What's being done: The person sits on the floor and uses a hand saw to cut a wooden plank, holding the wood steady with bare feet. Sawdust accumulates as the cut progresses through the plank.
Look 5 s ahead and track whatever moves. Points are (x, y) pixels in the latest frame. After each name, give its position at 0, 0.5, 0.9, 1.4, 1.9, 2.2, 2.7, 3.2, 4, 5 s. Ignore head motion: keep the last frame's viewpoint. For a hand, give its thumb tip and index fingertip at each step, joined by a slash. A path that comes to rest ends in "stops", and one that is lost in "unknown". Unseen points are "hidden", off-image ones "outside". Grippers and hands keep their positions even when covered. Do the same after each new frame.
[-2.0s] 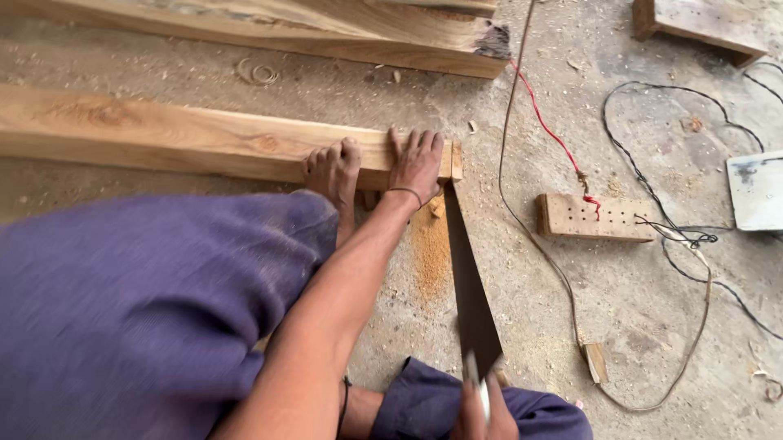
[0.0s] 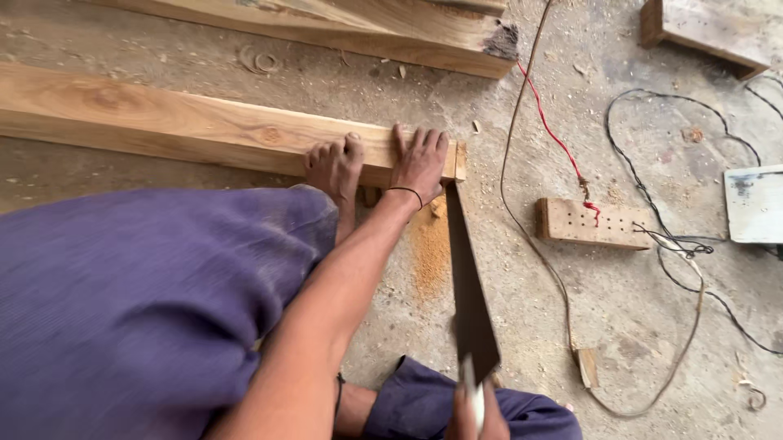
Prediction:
hand saw with white handle: (473, 310) (465, 236) (465, 211) (475, 314) (469, 271) (453, 308) (449, 246) (452, 234) (451, 234) (476, 306)
left hand: (439, 187)/(442, 132) (434, 176)/(442, 127) (425, 161)/(444, 125) (439, 188)/(441, 131) (437, 186)/(440, 130) (434, 178)/(441, 130) (420, 168)/(441, 112) (420, 202)/(435, 135) (420, 160)/(440, 131) (434, 185)/(450, 129)
right hand: (466, 388)/(468, 359) (456, 303)/(457, 290) (460, 269)/(456, 231) (470, 378)/(464, 336) (461, 353)/(456, 344) (444, 356)/(445, 344) (587, 247)/(590, 238) (613, 246)/(611, 238) (592, 244)/(594, 239) (457, 349)/(462, 344)

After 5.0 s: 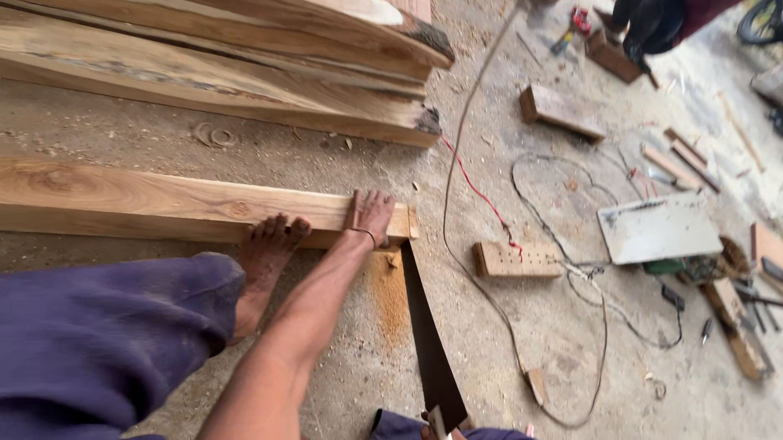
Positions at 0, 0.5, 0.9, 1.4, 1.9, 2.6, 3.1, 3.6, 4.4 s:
hand saw with white handle: (432, 354) (432, 343) (419, 262) (441, 323) (443, 343) (439, 361) (425, 305) (415, 244) (434, 348)
left hand: (382, 244)/(391, 195) (372, 241)/(378, 198) (378, 247)/(379, 194) (380, 248)/(382, 200) (369, 233)/(382, 197) (363, 231)/(382, 196) (374, 239)/(383, 196) (369, 235)/(383, 196) (363, 221)/(382, 194)
right hand: (421, 400)/(424, 395) (437, 425)/(438, 408) (424, 300)/(418, 298) (446, 372)/(451, 349) (452, 425)/(446, 385) (452, 430)/(453, 396) (433, 375)/(432, 347) (415, 297)/(411, 299) (436, 413)/(442, 386)

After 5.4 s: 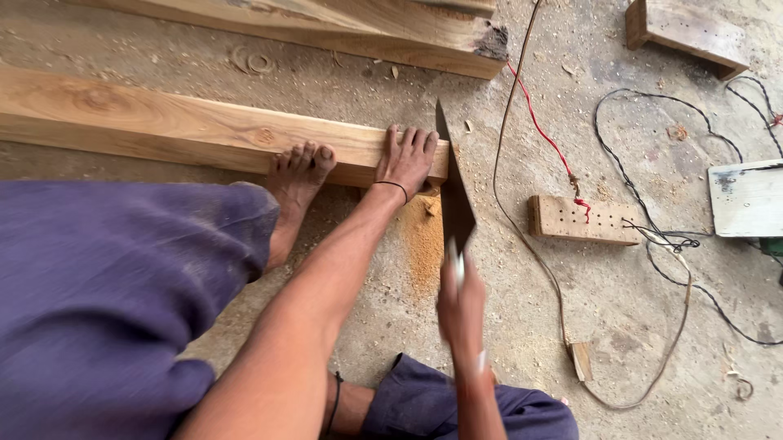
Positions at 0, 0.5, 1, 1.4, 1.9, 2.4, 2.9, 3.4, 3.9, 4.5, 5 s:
hand saw with white handle: (456, 205) (470, 290) (471, 317) (456, 184) (458, 222) (467, 313) (465, 306) (454, 215) (453, 187) (455, 211) (470, 301)
right hand: (449, 262)/(454, 252) (459, 367)/(477, 336) (463, 397)/(466, 374) (441, 241)/(442, 240) (448, 289)/(460, 265) (460, 376)/(473, 344) (452, 363)/(468, 345) (440, 272)/(454, 259) (438, 248)/(440, 247) (444, 277)/(456, 257) (457, 374)/(476, 347)

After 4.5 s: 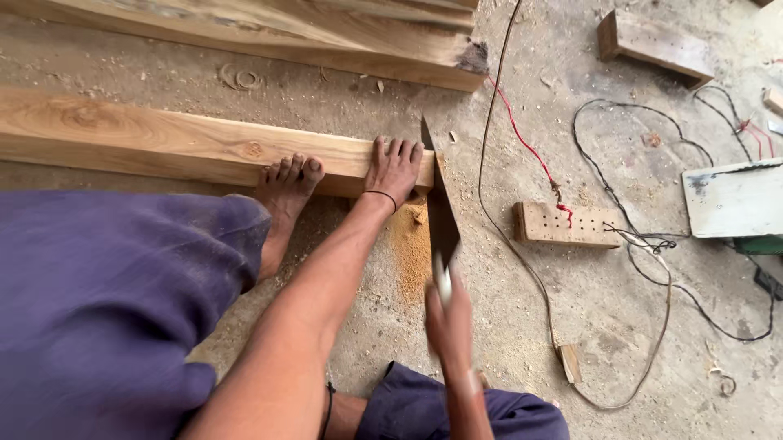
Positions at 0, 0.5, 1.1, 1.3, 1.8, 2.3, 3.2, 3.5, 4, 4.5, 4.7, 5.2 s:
hand saw with white handle: (442, 220) (459, 308) (458, 318) (445, 228) (457, 315) (453, 286) (447, 305) (465, 288) (442, 197) (457, 275) (441, 194) (449, 247)
right hand: (432, 285)/(444, 265) (448, 381)/(467, 354) (452, 391)/(470, 363) (435, 290)/(451, 265) (446, 388)/(463, 360) (437, 375)/(449, 355) (423, 379)/(438, 353) (460, 370)/(460, 343) (438, 250)/(429, 249) (462, 346)/(452, 308) (435, 249)/(436, 231) (447, 321)/(446, 285)

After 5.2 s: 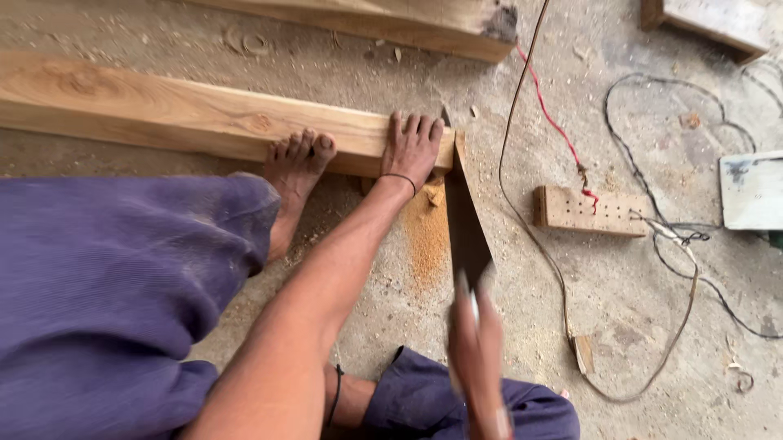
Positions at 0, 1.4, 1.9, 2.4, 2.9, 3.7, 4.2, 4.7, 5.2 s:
hand saw with white handle: (466, 230) (461, 190) (474, 289) (471, 321) (460, 198) (471, 282) (459, 215) (459, 193) (469, 289)
right hand: (460, 306)/(461, 270) (458, 257)/(456, 245) (471, 359)/(468, 315) (463, 378)/(464, 351) (454, 270)/(455, 242) (456, 377)/(455, 346) (447, 271)/(451, 269) (451, 239)/(448, 247) (459, 366)/(467, 341)

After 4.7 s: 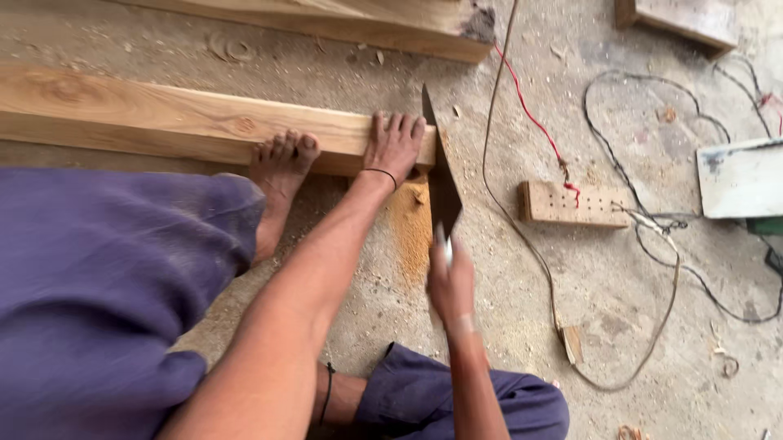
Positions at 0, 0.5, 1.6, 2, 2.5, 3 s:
hand saw with white handle: (443, 189) (458, 285) (455, 248) (443, 190) (464, 281) (450, 301)
right hand: (437, 235)/(435, 243) (449, 360)/(457, 335) (448, 332)/(447, 309) (436, 252)/(437, 230) (454, 348)/(462, 318) (437, 385)/(446, 362)

